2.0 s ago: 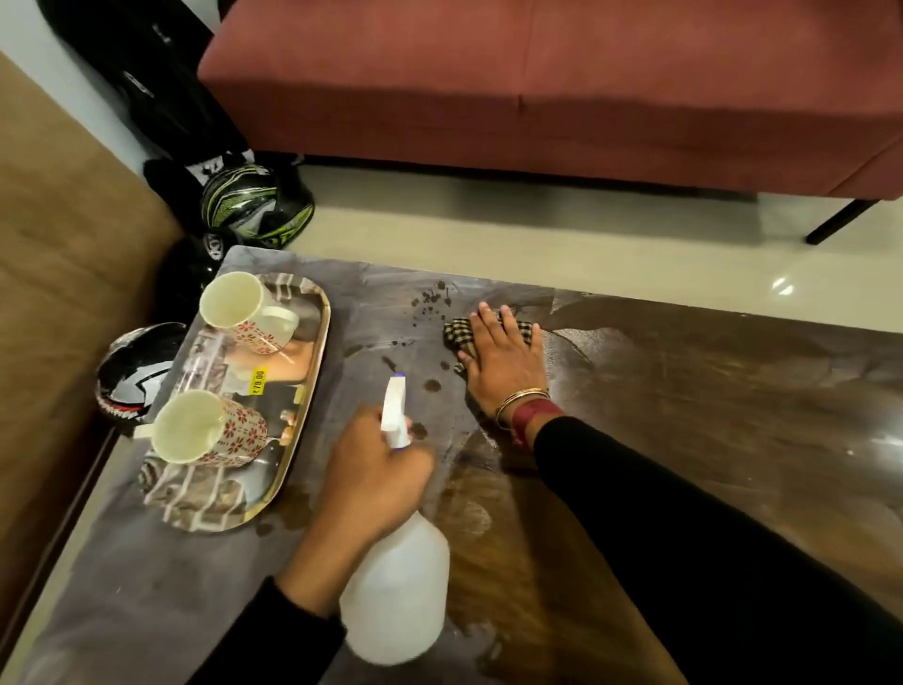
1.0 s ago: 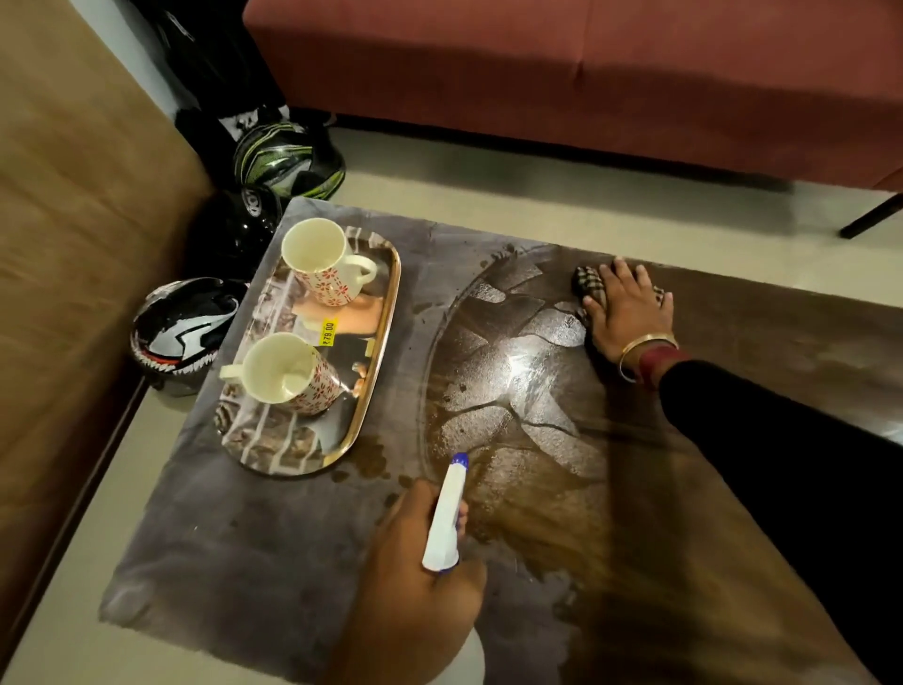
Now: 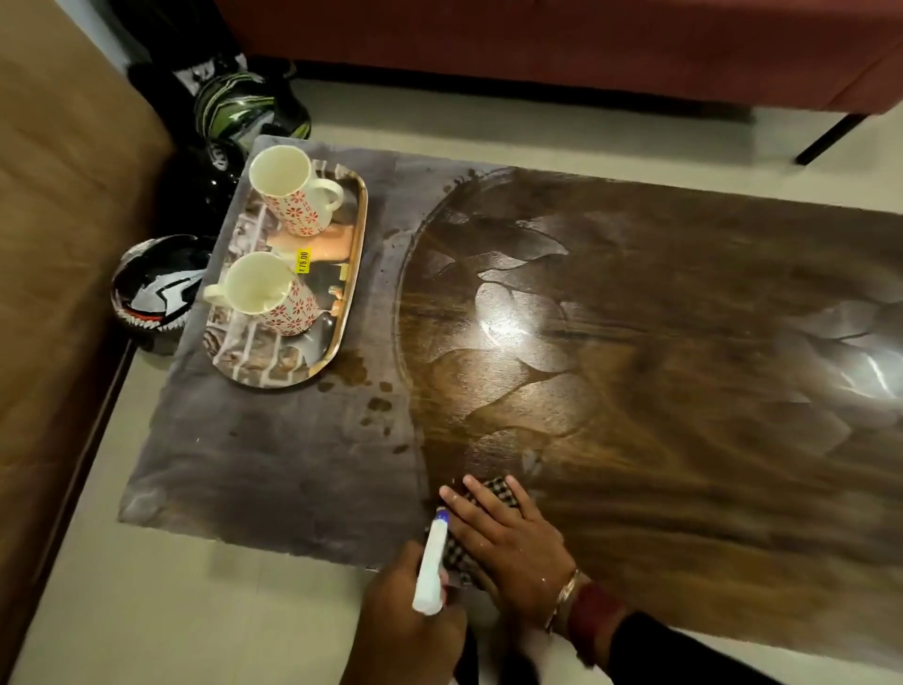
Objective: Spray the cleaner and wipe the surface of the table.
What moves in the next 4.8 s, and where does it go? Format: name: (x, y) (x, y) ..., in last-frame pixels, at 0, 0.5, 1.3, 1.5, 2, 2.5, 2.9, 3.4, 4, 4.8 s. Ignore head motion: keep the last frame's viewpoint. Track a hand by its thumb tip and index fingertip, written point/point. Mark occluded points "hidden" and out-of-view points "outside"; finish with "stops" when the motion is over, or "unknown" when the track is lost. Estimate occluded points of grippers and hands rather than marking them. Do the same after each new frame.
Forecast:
white spray bottle with blue nozzle: (430, 579) outside outside outside outside outside (250, 653) (237, 622) (223, 611) (57, 630)
checkered cloth: (474, 525) (518, 463) (608, 523) (603, 521) (453, 486) (334, 477) (393, 443) (460, 381) (330, 415) (319, 422)
left hand: (454, 602)/(455, 580) (505, 640)/(520, 607) (443, 635)/(435, 613) (350, 612)/(344, 596) (311, 619)/(306, 596) (280, 575)/(280, 562) (296, 544)/(291, 534) (288, 523)/(286, 511) (269, 513)/(268, 499) (98, 535)/(118, 518)
right hand: (467, 566)/(445, 509) (503, 494)/(512, 439) (582, 530)/(615, 496) (580, 527)/(613, 495) (424, 498)/(459, 459) (311, 499)/(334, 455) (370, 461)/(399, 420) (433, 386)/(468, 358) (307, 433)/(336, 394) (301, 448)/(329, 411)

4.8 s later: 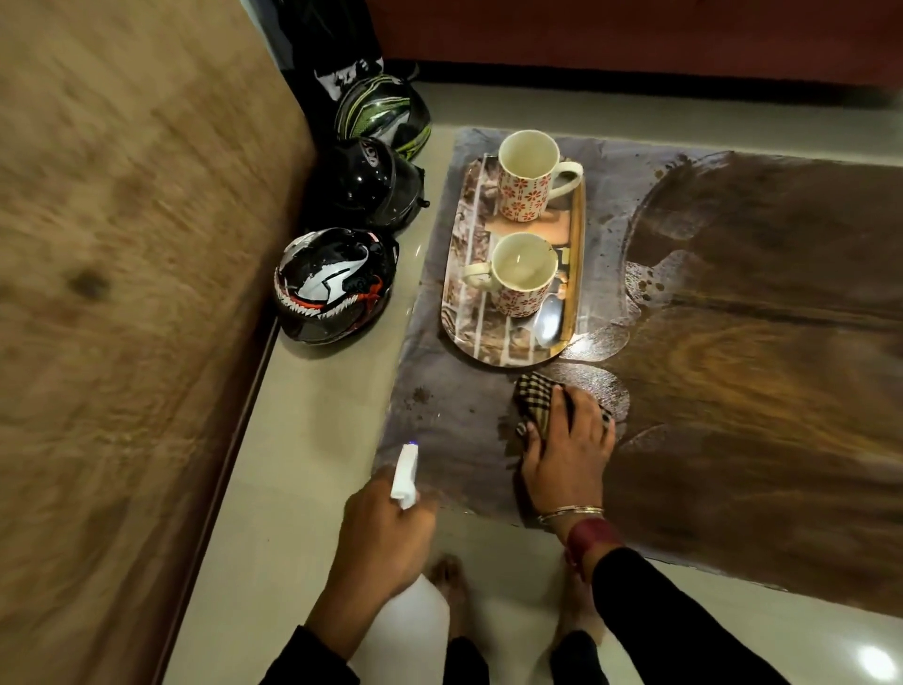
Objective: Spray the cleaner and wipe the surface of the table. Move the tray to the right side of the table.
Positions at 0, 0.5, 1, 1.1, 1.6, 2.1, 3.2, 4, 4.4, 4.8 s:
white spray bottle with blue nozzle: (404, 586) (442, 584) (377, 614) (371, 601) (379, 582) (380, 572) (521, 445) (523, 462) stops
checkered cloth: (553, 405) (555, 409) (420, 422) (413, 430) (415, 367) (398, 429) (636, 450) (633, 445) (643, 473) (643, 473)
left hand: (425, 499)/(421, 485) (453, 596)/(451, 579) (404, 528)/(392, 517) (400, 514)/(390, 500) (410, 494)/(404, 476) (415, 482)/(410, 451) (529, 419)/(533, 380) (526, 502)/(473, 395) (426, 294)/(419, 295) (444, 247)/(444, 250)
right hand: (538, 431)/(561, 395) (537, 428)/(560, 396) (403, 449)/(417, 408) (399, 462)/(404, 414) (402, 396)/(411, 357) (394, 467)/(392, 425) (621, 465)/(634, 427) (618, 461)/(635, 421) (629, 303)/(634, 298) (575, 255)/(579, 265)

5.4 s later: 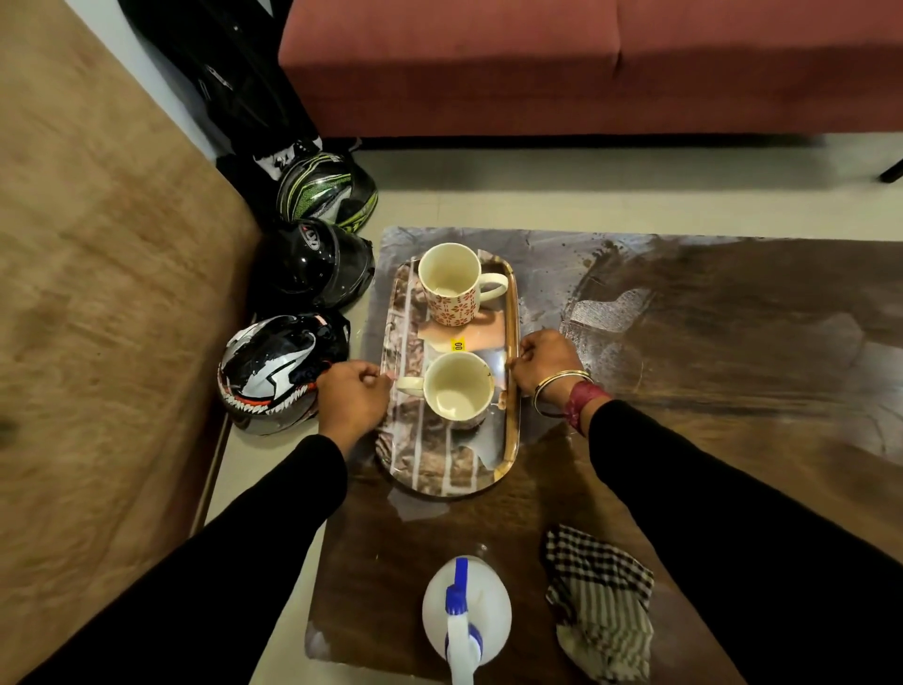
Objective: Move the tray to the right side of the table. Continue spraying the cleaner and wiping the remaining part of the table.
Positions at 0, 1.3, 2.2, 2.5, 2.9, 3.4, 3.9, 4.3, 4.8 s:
white spray bottle with blue nozzle: (466, 613) (466, 613) (466, 613) (466, 613) (466, 613) (466, 613) (483, 591) (469, 595) (431, 601)
checkered cloth: (600, 602) (600, 602) (600, 602) (600, 602) (600, 602) (583, 587) (545, 516) (495, 406) (465, 331)
patterned tray with two floral mugs: (449, 373) (817, 415) (828, 416) stops
left hand: (386, 371)/(384, 381) (767, 420)/(751, 418) (742, 394)/(723, 390) (624, 351)/(604, 325) (478, 403)/(473, 375) outside/(467, 526) (510, 567)/(499, 513) (479, 550)/(468, 524) unknown
right hand: (514, 365)/(517, 368) outside unknown

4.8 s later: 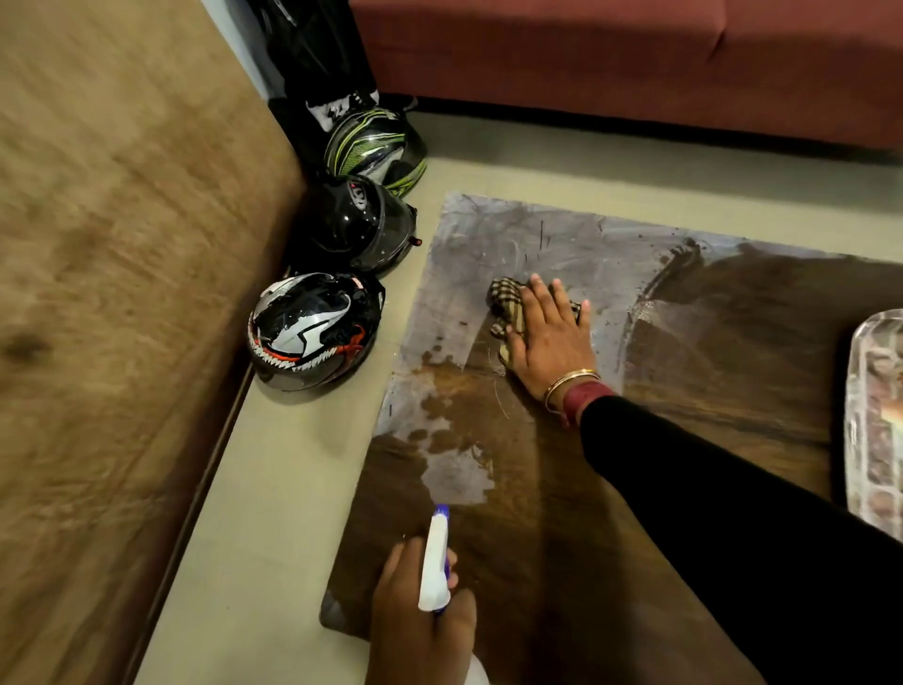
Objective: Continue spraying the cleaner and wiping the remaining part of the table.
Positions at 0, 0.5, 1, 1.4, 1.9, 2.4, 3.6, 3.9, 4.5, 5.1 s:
white spray bottle with blue nozzle: (456, 589) (416, 588) (410, 546) (428, 498) (439, 447) (473, 445) (532, 465) (530, 492) (561, 548) (612, 551)
checkered cloth: (521, 314) (419, 399) (401, 394) (414, 362) (443, 241) (607, 217) (478, 308) (687, 313) (696, 397) (750, 417)
right hand: (509, 339)/(521, 295) (427, 426)/(417, 379) (414, 415)/(395, 367) (429, 380)/(403, 344) (447, 254)/(439, 224) (598, 235)/(619, 212) (477, 340)/(480, 292) (670, 330)/(700, 305) (690, 425)/(716, 392) (733, 436)/(756, 410)

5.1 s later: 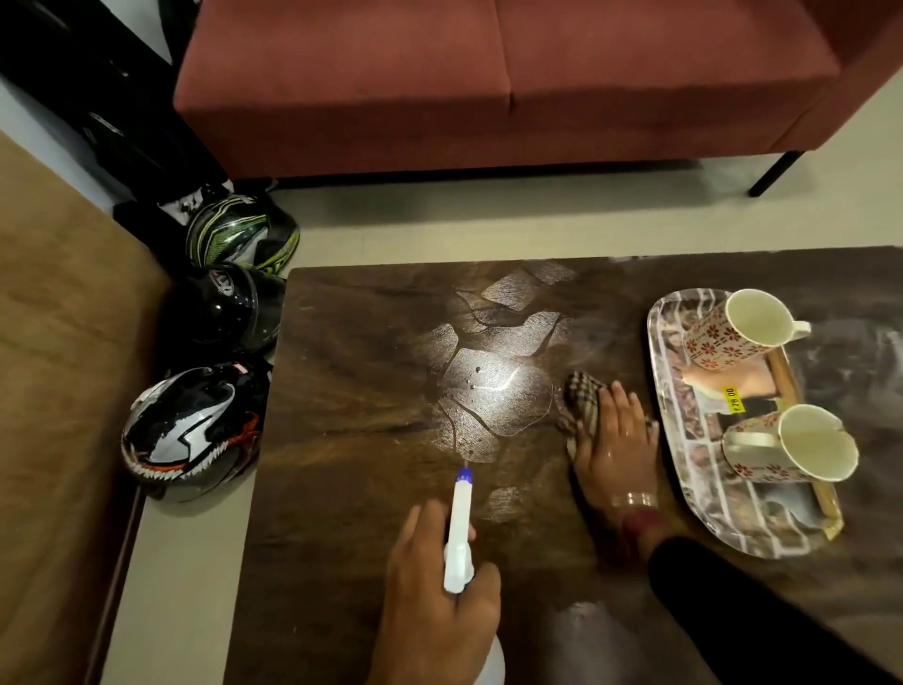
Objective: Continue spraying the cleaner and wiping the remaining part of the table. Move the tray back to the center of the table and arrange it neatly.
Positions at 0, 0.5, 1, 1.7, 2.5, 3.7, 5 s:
white spray bottle with blue nozzle: (463, 579) (437, 572) (474, 612) (524, 670) (539, 676) (624, 664) (624, 664)
checkered cloth: (590, 410) (414, 394) (558, 495) (557, 574) (559, 578) (594, 615) (594, 615)
left hand: (482, 572)/(471, 546) (452, 536)/(450, 509) (479, 573)/(473, 530) (507, 619)/(501, 578) (558, 673)/(491, 582) (783, 582)/(794, 619) (633, 436)/(623, 423)
right hand: (578, 431)/(597, 401) (419, 421)/(415, 380) (559, 524)/(561, 473) (559, 621)/(559, 553) (556, 629)/(557, 554) (851, 340)/(851, 339) (842, 395)/(848, 389)

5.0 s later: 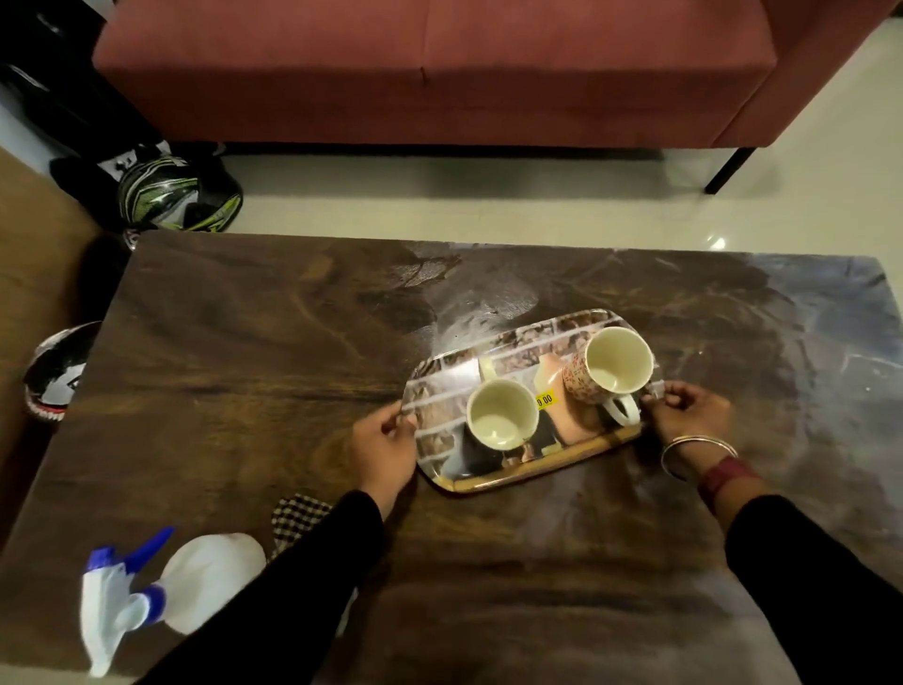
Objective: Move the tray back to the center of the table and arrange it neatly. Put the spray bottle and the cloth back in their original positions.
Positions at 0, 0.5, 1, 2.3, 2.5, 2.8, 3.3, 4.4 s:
white spray bottle with blue nozzle: (179, 590) (179, 590) (179, 590) (179, 590) (179, 590) (179, 590) (132, 612) outside
checkered cloth: (301, 525) (301, 525) (301, 525) (301, 525) (259, 566) (257, 562) (260, 570) outside
left hand: (410, 418)/(410, 405) (413, 362)/(406, 351) (411, 376)/(404, 364) outside outside (196, 606)/(115, 531) (203, 561)/(167, 524) (823, 659)/(791, 572)
right hand: (642, 400)/(647, 395) (634, 440)/(647, 440) (641, 438)/(652, 434) (306, 630)/(320, 581) (265, 627)/(291, 541) (269, 597)/(288, 518) (284, 582)/(299, 522) outside/(894, 540)

